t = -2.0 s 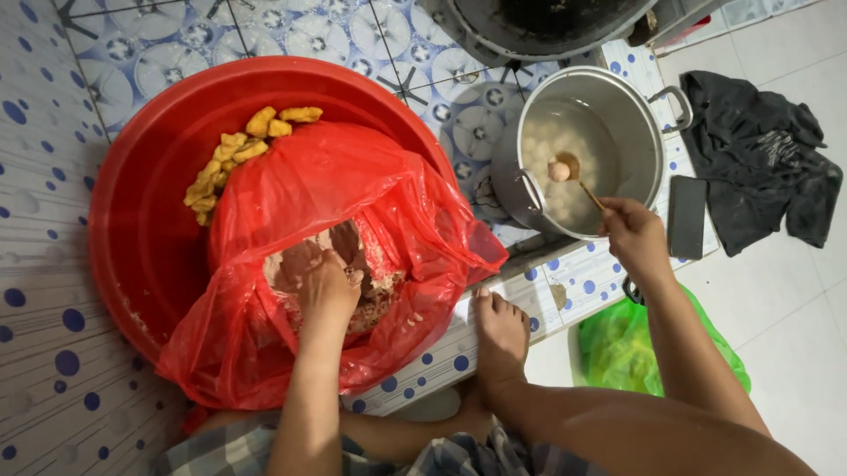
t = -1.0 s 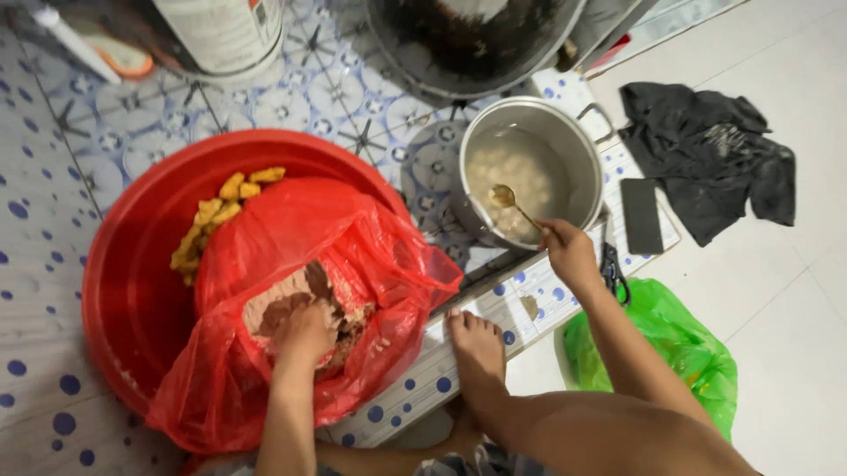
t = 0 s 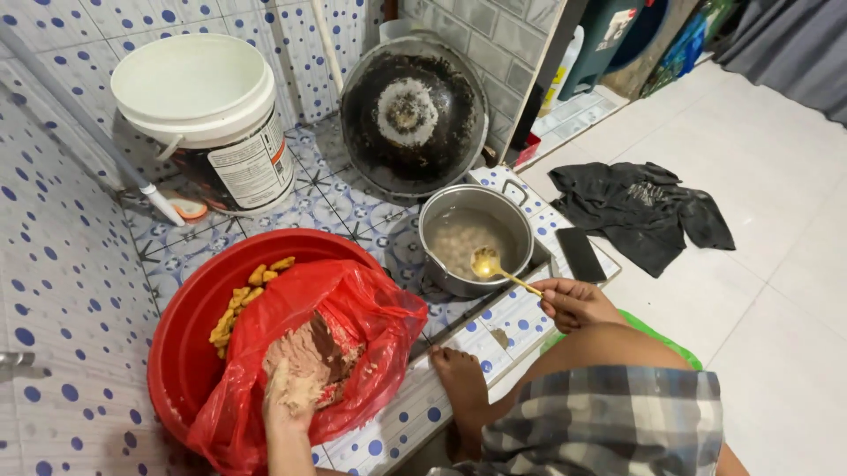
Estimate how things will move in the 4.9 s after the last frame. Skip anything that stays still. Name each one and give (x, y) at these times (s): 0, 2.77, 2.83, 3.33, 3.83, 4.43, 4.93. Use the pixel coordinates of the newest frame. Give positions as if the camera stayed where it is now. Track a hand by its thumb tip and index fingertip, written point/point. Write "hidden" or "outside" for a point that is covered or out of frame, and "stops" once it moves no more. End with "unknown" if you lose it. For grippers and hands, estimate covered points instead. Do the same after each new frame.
gold long-handled spoon: (504, 274) hidden hidden hidden (372, 311) (300, 317) (332, 334)
handful of pink meat paste: (298, 385) hidden hidden hidden (305, 339) (306, 350) (316, 352)

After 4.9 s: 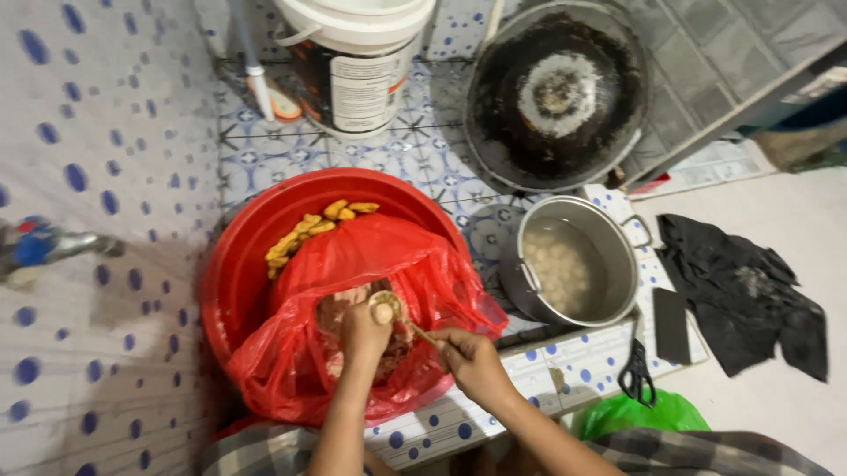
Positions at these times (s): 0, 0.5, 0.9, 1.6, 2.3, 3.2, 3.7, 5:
gold long-handled spoon: (406, 323) (551, 259) (554, 270) (589, 262) (464, 337) (466, 341) stops
handful of pink meat paste: (369, 323) (366, 314) (368, 319) (350, 334) (365, 321) (370, 326) (362, 323) (360, 316)
pale round meatball: (381, 313) (534, 241) (538, 269) hidden hidden hidden hidden hidden
left hand: (389, 313)/(384, 309) (384, 317)/(377, 318) (384, 321)/(374, 320) (375, 338)/(360, 345) (368, 295)/(363, 288) (387, 304)/(382, 300) (358, 295)/(370, 311) (385, 309)/(369, 315)
right hand: (442, 347)/(426, 340) (573, 288)/(564, 284) (571, 290)/(566, 284) (605, 285)/(600, 279) (500, 380)/(485, 361) (495, 379)/(479, 363) stops

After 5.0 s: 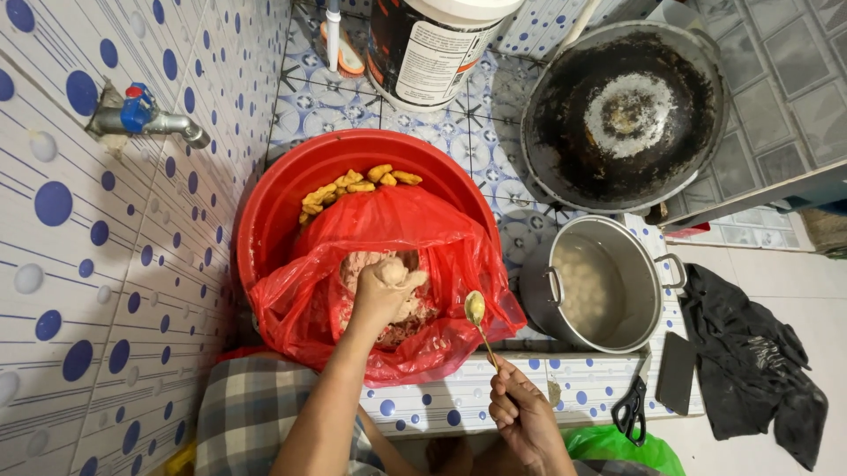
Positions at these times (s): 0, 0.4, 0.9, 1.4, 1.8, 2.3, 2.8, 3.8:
gold long-handled spoon: (482, 333) (481, 334) (485, 321) (445, 278) (425, 287) (497, 289) (593, 312) (450, 325)
handful of pink meat paste: (393, 279) (397, 280) (397, 283) (406, 283) (397, 290) (402, 287) (401, 288) (422, 283)
pale round meatball: hidden hidden hidden hidden (403, 276) (482, 269) hidden hidden
left hand: (419, 279)/(403, 280) (425, 279)/(418, 265) (421, 270)/(411, 276) (431, 292)/(420, 284) (421, 292)/(419, 284) (420, 287)/(410, 292) (420, 293)/(413, 295) (454, 288)/(443, 280)
right hand: (505, 374)/(491, 357) (503, 374)/(490, 356) (510, 365)/(495, 349) (481, 332)/(473, 305) (461, 337)/(449, 310) (532, 333)/(522, 320) (606, 335)/(602, 327) (474, 347)/(462, 341)

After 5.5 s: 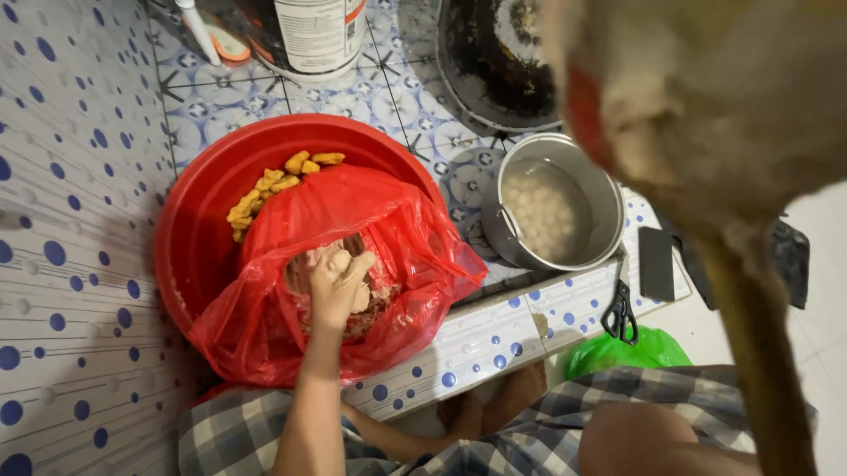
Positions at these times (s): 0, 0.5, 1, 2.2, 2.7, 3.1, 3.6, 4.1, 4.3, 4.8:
gold long-handled spoon: (721, 238) (697, 233) (682, 229) (375, 268) (364, 280) (400, 285) (555, 231) (526, 199) (419, 274) (410, 302)
handful of pink meat paste: (344, 275) (347, 276) (340, 276) (341, 279) (338, 286) (345, 286) (345, 285) (349, 288) (347, 288) (366, 276)
pale round meatball: hidden hidden hidden hidden (337, 274) (376, 278) (542, 221) hidden hidden hidden
left hand: (372, 254)/(349, 267) (376, 264)/(362, 260) (345, 268)/(357, 265) (375, 278)/(363, 264) (366, 276)/(359, 283) (360, 282)/(358, 286) (364, 281)/(359, 287) (366, 268)/(343, 287) (335, 247)/(330, 266) (397, 282)/(393, 267)

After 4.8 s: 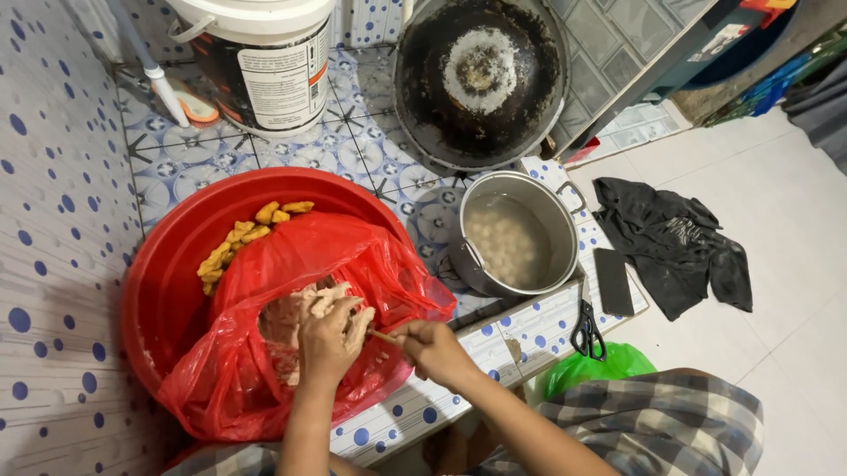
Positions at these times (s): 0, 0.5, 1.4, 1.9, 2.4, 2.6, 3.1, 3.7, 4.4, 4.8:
gold long-handled spoon: (379, 335) (400, 343) (405, 342) (406, 342) (406, 342) (406, 341) (405, 334) (367, 305) (341, 306) (331, 320)
handful of pink meat paste: (333, 313) (297, 316) (304, 321) (311, 319) (310, 321) (310, 315) (307, 318) (309, 319) (315, 323) (315, 327)
left hand: (364, 316)/(359, 302) (322, 307)/(305, 303) (330, 307)/(312, 325) (338, 309)/(329, 300) (305, 295)/(324, 315) (337, 307)/(329, 296) (316, 304)/(324, 307) (339, 308)/(324, 316) (342, 317)/(333, 312) (339, 320)/(335, 319)
right hand: (404, 343)/(393, 344) (436, 358)/(423, 358) (438, 360)/(427, 358) (440, 361)/(429, 359) (439, 361)/(428, 359) (440, 360)/(429, 359) (439, 355)/(427, 352) (411, 335)/(398, 326) (391, 336)/(369, 323) (378, 345)/(357, 339)

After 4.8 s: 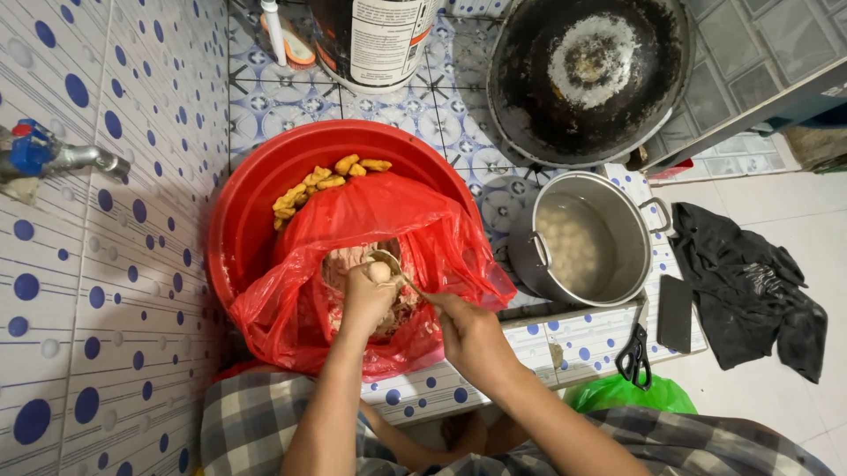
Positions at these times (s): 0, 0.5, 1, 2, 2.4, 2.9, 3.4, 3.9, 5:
gold long-handled spoon: (404, 278) (476, 265) (582, 249) (440, 318) (449, 301) (715, 320) (818, 357) (725, 327) (535, 279)
handful of pink meat paste: (375, 283) (378, 285) (380, 282) (406, 282) (358, 280) (348, 302) (343, 311) (353, 314) (359, 297)
pale round meatball: (379, 271) (456, 247) hidden hidden hidden hidden hidden hidden hidden
left hand: (398, 282)/(395, 280) (393, 287)/(391, 287) (398, 284)/(392, 288) (432, 287)/(429, 272) (349, 257)/(357, 261) (361, 296)/(349, 276) (336, 282)/(359, 288) (377, 306)/(369, 313) (383, 286)/(382, 283)
right hand: (445, 313)/(426, 302) (512, 295)/(502, 291) (592, 274)/(588, 265) (454, 321)/(445, 326) (490, 327)/(476, 317) (753, 357)/(734, 347) (839, 427)/(821, 404) (766, 377)/(745, 357) (601, 314)/(573, 312)

